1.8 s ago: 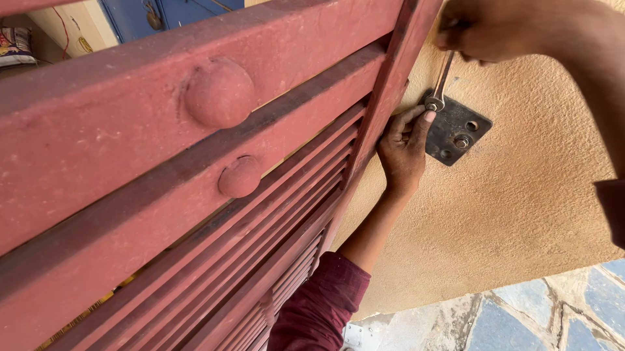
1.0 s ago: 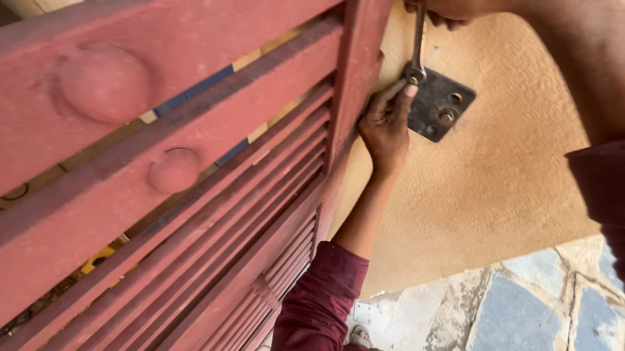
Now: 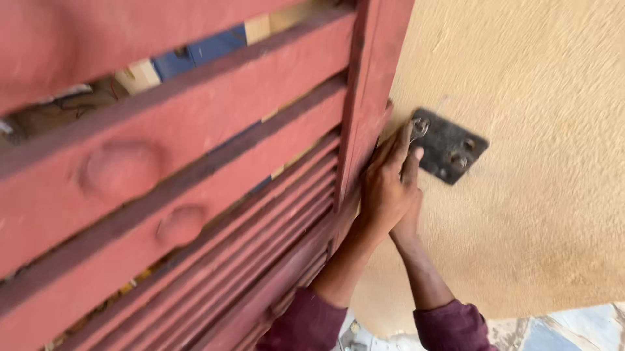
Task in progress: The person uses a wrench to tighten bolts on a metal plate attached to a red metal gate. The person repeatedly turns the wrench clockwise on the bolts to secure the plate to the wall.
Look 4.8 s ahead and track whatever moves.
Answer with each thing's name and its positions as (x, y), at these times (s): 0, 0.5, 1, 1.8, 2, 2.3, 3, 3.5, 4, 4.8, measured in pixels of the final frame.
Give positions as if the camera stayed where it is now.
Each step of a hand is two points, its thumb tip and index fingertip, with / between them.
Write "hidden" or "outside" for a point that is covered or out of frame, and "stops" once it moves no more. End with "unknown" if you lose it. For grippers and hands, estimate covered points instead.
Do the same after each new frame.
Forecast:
silver open-ended wrench: (411, 142) (406, 222) (478, 109) (431, 107) (435, 119) (442, 116) (435, 110) (456, 156) (426, 151) (473, 121)
left hand: (417, 150)/(408, 120) (422, 144)/(409, 126) (416, 141)/(410, 128) (403, 145)/(403, 136) (405, 145)/(406, 134) (406, 147)/(405, 136) (409, 146)/(409, 137) (416, 145)/(412, 126) (450, 150)/(432, 127) (415, 146)/(412, 133)
right hand: (391, 178)/(388, 177) (405, 226)/(403, 216) (516, 85)/(523, 69) (442, 80)/(447, 63) (460, 88)/(462, 78) (463, 87)/(469, 75) (454, 80)/(453, 74) (480, 183)/(483, 186) (418, 192)/(428, 177) (508, 86)/(506, 70)

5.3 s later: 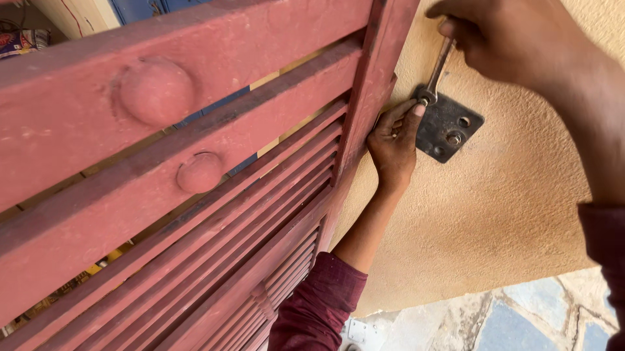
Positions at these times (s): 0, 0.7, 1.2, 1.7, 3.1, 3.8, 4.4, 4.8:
silver open-ended wrench: (441, 59) (439, 67) (425, 121) (410, 126) (433, 126) (430, 154) (393, 153) (412, 159)
left hand: (420, 109)/(417, 101) (419, 111)/(419, 106) (424, 98)/(421, 90) (412, 140)/(406, 125) (390, 125)/(394, 119) (420, 143)/(399, 123) (425, 154)/(411, 136) (417, 153)/(406, 135)
right hand: (443, 24)/(437, 16) (453, 28)/(447, 33) (410, 162)/(414, 153) (405, 161)/(405, 149) (452, 127)/(450, 125) (440, 170)/(436, 167) (394, 163)/(376, 154) (362, 176)/(357, 168)

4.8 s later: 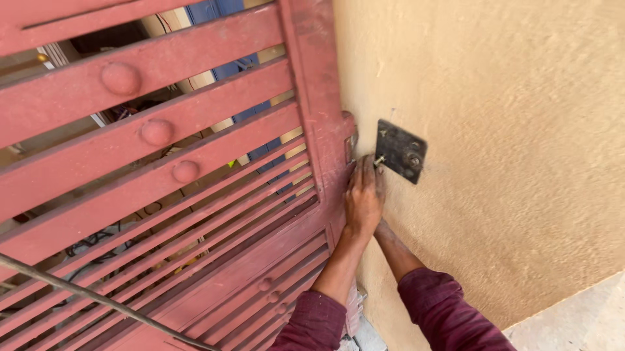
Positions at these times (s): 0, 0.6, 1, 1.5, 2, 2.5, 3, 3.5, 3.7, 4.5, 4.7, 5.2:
silver open-ended wrench: (394, 183) (419, 196) (392, 142) (387, 146) (395, 170) (402, 179) (379, 134) (371, 173) (374, 174) (389, 163) (385, 153) (392, 165)
left hand: (378, 173)/(368, 155) (388, 179)/(388, 175) (369, 148)/(376, 141) (367, 152)/(372, 148) (369, 153)/(363, 139) (361, 167)/(370, 160) (361, 148)/(372, 145) (358, 150)/(367, 153) (356, 149)/(369, 155) (357, 156)/(369, 150) (364, 152)/(376, 148) (365, 148)/(376, 147)
right hand: (357, 194)/(357, 186) (432, 210)/(430, 203) (407, 135)/(415, 130) (399, 142)/(403, 143) (383, 196)/(379, 187) (403, 199)/(402, 200) (389, 129)/(399, 133) (380, 179)/(381, 181) (378, 184)/(380, 181) (400, 173)/(406, 174) (398, 152)/(404, 156) (402, 174)/(406, 177)

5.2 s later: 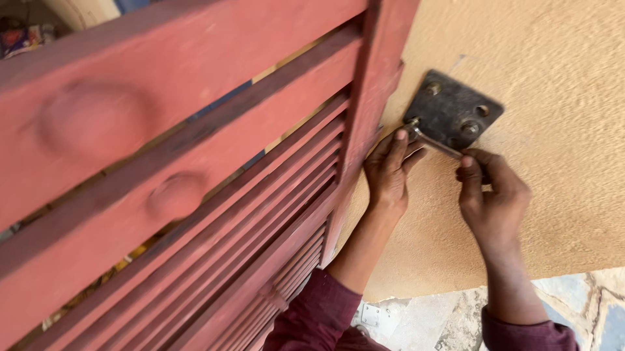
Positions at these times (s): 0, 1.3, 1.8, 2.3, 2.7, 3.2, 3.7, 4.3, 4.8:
silver open-ended wrench: (446, 149) (416, 167) (412, 146) (411, 148) (445, 164) (422, 114) (424, 149) (390, 135) (443, 143)
left hand: (403, 132)/(410, 128) (412, 153)/(413, 139) (406, 155)/(409, 145) (402, 164)/(399, 155) (392, 147)/(397, 136) (377, 135)/(389, 126) (378, 137)/(385, 131) (389, 150)/(391, 139) (396, 139)/(402, 130)
right hand: (468, 160)/(467, 162) (409, 198)/(408, 184) (400, 190)/(398, 184) (398, 195)/(400, 195) (463, 177)/(457, 179) (447, 103)/(452, 116) (442, 169)/(442, 166) (369, 196)/(369, 194) (471, 153)/(472, 150)

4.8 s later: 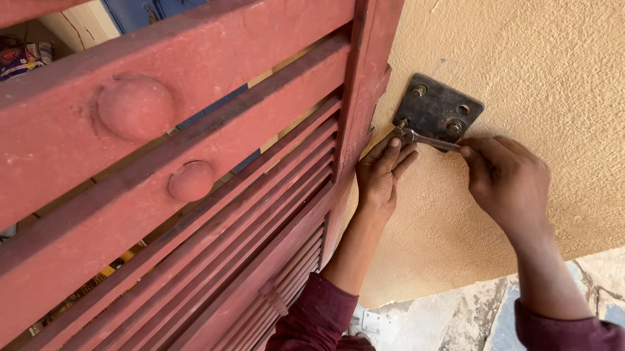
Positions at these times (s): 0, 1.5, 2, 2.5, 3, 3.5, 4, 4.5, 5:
silver open-ended wrench: (440, 143) (428, 184) (420, 129) (406, 117) (388, 140) (390, 143) (383, 143) (385, 137) (464, 189)
left hand: (398, 143)/(403, 134) (397, 154)/(400, 144) (384, 139)/(391, 133) (386, 138)/(390, 132) (389, 142)/(396, 139) (388, 140)/(394, 136) (387, 146)/(382, 136) (387, 150)/(374, 133) (385, 147)/(391, 145)
right hand: (466, 150)/(466, 148) (440, 200)/(436, 193) (433, 114)/(442, 122) (408, 100)/(416, 102) (375, 187)/(372, 181) (379, 194)/(380, 189) (368, 173)/(363, 165) (364, 177)/(360, 166) (471, 204)/(474, 206)

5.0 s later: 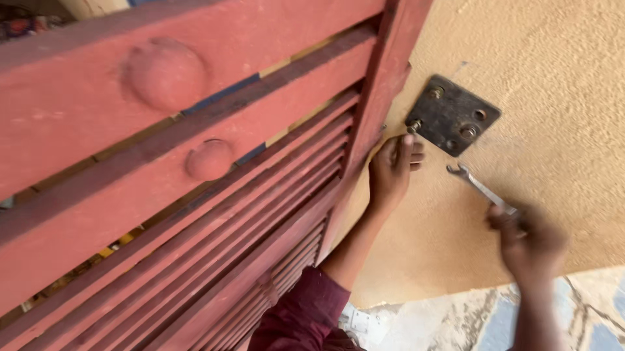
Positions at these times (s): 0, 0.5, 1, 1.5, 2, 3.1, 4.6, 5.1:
silver open-ended wrench: (485, 191) (446, 122) (441, 114) (419, 170) (409, 161) (441, 132) (452, 159) (403, 185)
left hand: (408, 140)/(414, 139) (407, 135)/(418, 133) (402, 135)/(413, 132) (424, 154)/(421, 153) (423, 197)/(402, 172) (399, 142)/(409, 137) (423, 140)/(428, 133) (410, 151)/(398, 131)
right hand: (491, 207)/(493, 210) (464, 109)/(471, 112) (458, 107)/(460, 108) (430, 185)/(427, 180) (400, 174)/(391, 167) (461, 126)/(475, 130) (461, 180)/(463, 173) (391, 205)/(392, 193)

